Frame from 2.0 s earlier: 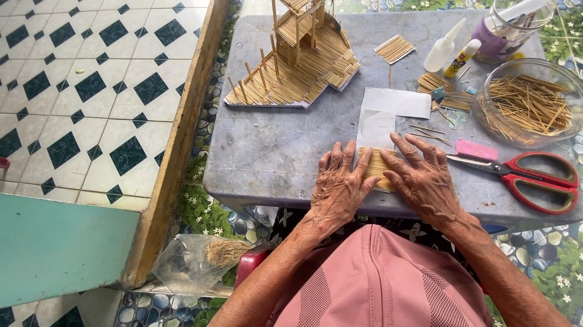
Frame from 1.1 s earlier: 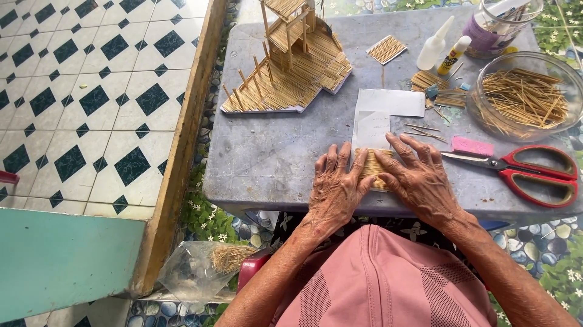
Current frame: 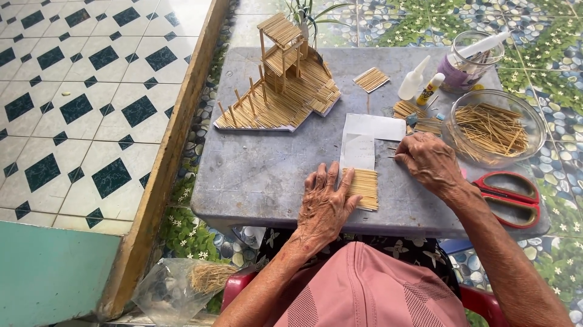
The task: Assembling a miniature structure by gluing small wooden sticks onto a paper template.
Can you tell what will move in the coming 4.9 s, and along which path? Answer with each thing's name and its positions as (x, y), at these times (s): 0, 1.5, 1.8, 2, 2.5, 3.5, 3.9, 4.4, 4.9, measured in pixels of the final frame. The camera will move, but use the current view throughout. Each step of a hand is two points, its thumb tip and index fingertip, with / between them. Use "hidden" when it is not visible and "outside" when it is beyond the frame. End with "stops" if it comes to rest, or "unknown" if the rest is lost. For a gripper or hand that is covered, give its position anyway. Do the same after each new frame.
thin wooden stick: (399, 157) (355, 167) (356, 167) stops
right hand: (397, 153)/(402, 156) (360, 161)/(356, 162) (373, 167)/(366, 164) (371, 169)/(362, 166) (369, 169)/(360, 165) (389, 167)/(378, 166) (384, 173)/(370, 169) (384, 173)/(369, 171) (383, 175)/(371, 177)

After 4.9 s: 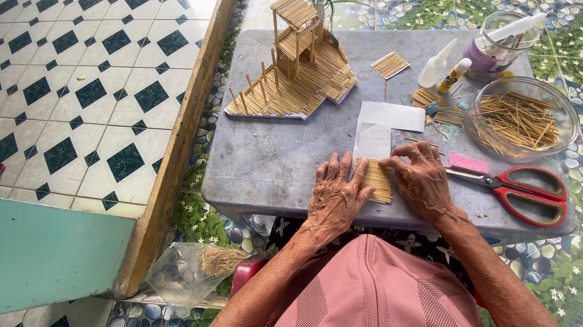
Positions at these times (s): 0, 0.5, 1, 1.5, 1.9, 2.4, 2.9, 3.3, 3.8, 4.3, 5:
thin wooden stick: (421, 142) (421, 142) (421, 142) (421, 142) (421, 142) (421, 142) (421, 142) (421, 142) (421, 142) (416, 139) (413, 132)
right hand: (399, 166)/(386, 168) (399, 166)/(386, 168) (399, 166)/(386, 168) (399, 166)/(387, 168) (399, 167)/(386, 167) (403, 164)/(388, 156) (447, 137)/(459, 139) (437, 148)/(443, 150) (440, 146)/(443, 144) (431, 140)/(438, 140) (426, 136)/(432, 132)

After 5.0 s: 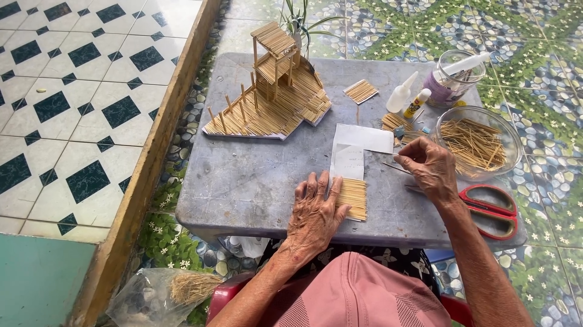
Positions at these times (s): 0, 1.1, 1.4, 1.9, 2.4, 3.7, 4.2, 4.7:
thin wooden stick: (384, 153) (474, 64) (477, 66) hidden hidden hidden hidden hidden
thin wooden stick: (397, 169) (397, 169) (397, 169) (397, 169) (399, 166) (343, 169) (347, 168) (455, 93)
right hand: (396, 157)/(400, 153) (491, 61)/(480, 53) (491, 62)/(485, 55) (403, 164)/(404, 165) (400, 169)/(405, 170) (363, 174)/(362, 171) (366, 174)/(365, 168) (464, 102)/(464, 94)

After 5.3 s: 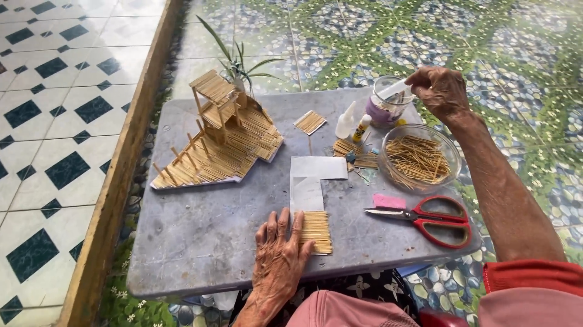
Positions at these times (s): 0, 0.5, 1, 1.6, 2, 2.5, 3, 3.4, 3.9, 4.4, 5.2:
right hand: (413, 88)/(408, 84) (420, 171)/(419, 171) (420, 170)/(420, 172) (416, 171)/(420, 172) (416, 171)/(419, 172) (384, 189)/(378, 171) (309, 267)/(308, 214) (307, 264)/(307, 215) (308, 260)/(307, 215) (308, 261)/(309, 212) (322, 228)/(331, 190)

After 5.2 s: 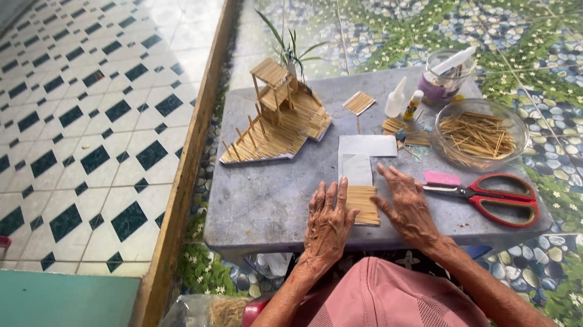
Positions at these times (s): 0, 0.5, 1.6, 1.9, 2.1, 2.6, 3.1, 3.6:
L-shaped paper template with glued sticks: (355, 177) (355, 177) (355, 177) (355, 177) (355, 177) (351, 180) (345, 184) (346, 183)
right hand: (371, 198)/(380, 163) (390, 161)/(375, 130) (408, 137)/(400, 135) (398, 147)/(396, 140) (394, 145)/(390, 140) (381, 146)/(377, 148) (390, 151)/(387, 146) (426, 169)/(421, 166)

